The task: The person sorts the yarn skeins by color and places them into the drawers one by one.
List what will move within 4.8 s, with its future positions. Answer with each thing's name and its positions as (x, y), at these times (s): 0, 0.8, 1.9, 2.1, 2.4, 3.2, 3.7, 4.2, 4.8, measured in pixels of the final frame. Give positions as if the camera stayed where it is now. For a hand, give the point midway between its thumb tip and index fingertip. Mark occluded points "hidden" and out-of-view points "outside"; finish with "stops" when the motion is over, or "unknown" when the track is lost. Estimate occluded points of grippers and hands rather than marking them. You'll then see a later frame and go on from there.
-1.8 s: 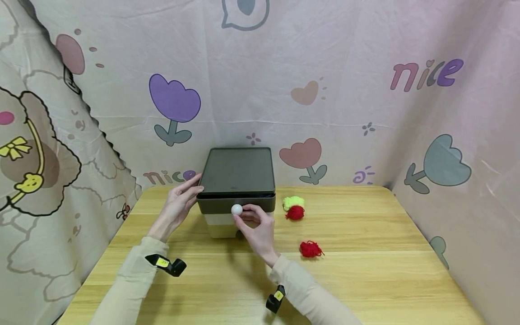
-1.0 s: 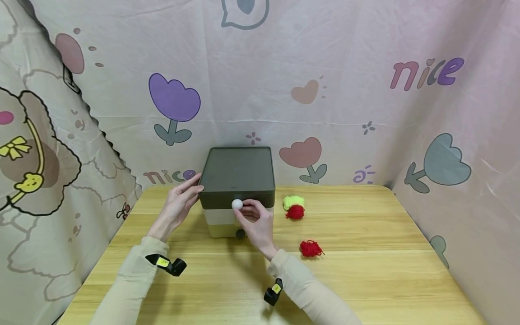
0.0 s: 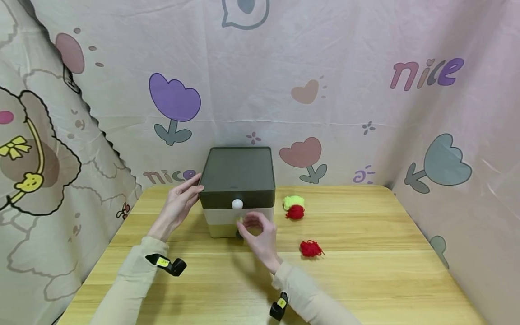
white drawer with yellow knob: (238, 217) (238, 217) (238, 217) (238, 217) (238, 216) (238, 218) (237, 221) (237, 226) (236, 235)
right hand: (235, 223) (235, 230) (231, 226) (232, 225) (231, 225) (231, 225) (230, 229) (230, 234) (229, 245)

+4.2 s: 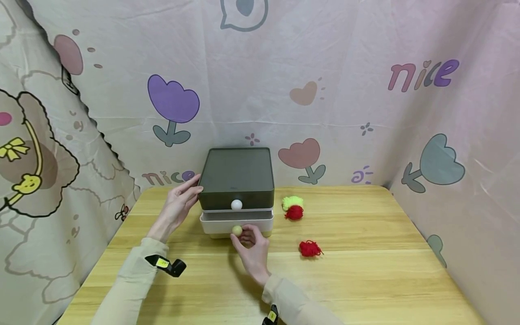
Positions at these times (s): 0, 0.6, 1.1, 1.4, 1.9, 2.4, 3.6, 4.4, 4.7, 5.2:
white drawer with yellow knob: (236, 227) (236, 236) (235, 244) (234, 250) (234, 256) stops
right hand: (230, 235) (228, 245) (227, 255) (226, 261) (227, 269) (228, 271) (233, 273) (268, 261) (286, 254) (300, 243)

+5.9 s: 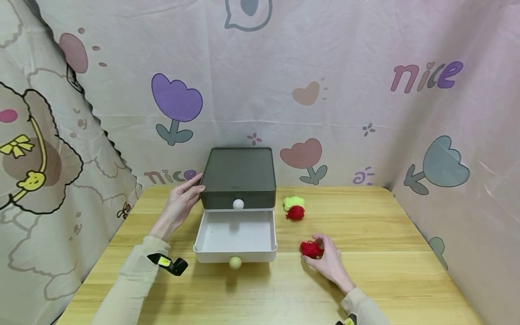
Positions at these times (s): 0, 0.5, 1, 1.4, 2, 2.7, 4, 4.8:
red yarn skein: (311, 249) (312, 249) (312, 249) (313, 243) (306, 231) (279, 218) (250, 240) (250, 239)
right hand: (304, 250) (303, 252) (304, 253) (305, 248) (297, 235) (270, 223) (243, 227) (265, 222)

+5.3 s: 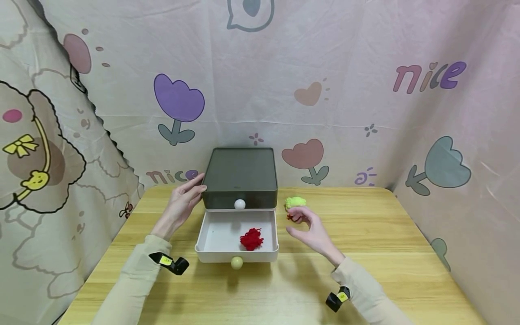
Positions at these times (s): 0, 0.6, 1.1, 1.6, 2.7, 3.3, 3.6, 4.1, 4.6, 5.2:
red yarn skein: (296, 216) (296, 216) (296, 216) (297, 213) (298, 213) (297, 211) (296, 211) (290, 210) (273, 213) (239, 223)
right hand: (282, 222) (293, 219) (294, 216) (295, 216) (293, 215) (292, 213) (290, 212) (285, 210) (266, 215) (232, 224)

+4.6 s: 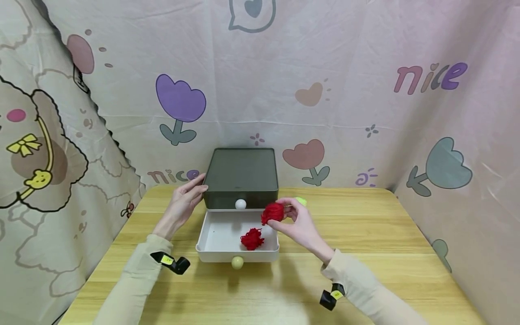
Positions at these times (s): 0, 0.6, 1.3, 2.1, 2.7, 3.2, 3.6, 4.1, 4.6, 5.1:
red yarn skein: (274, 213) (239, 224) (220, 231) (221, 239) stops
right hand: (267, 215) (233, 223) (214, 231) (229, 230) (242, 239) (246, 259) (237, 277) (233, 273) (231, 271) (231, 269)

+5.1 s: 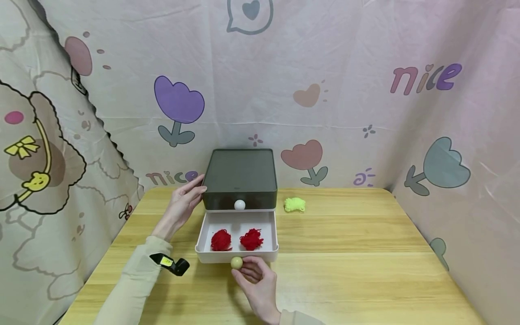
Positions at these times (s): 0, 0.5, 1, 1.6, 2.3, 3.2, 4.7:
white drawer with yellow knob: (237, 257) (237, 254) (238, 247) (239, 238) (240, 228) (241, 220) (241, 217)
right hand: (230, 269) (231, 266) (231, 258) (233, 248) (233, 237) (234, 228) (236, 233)

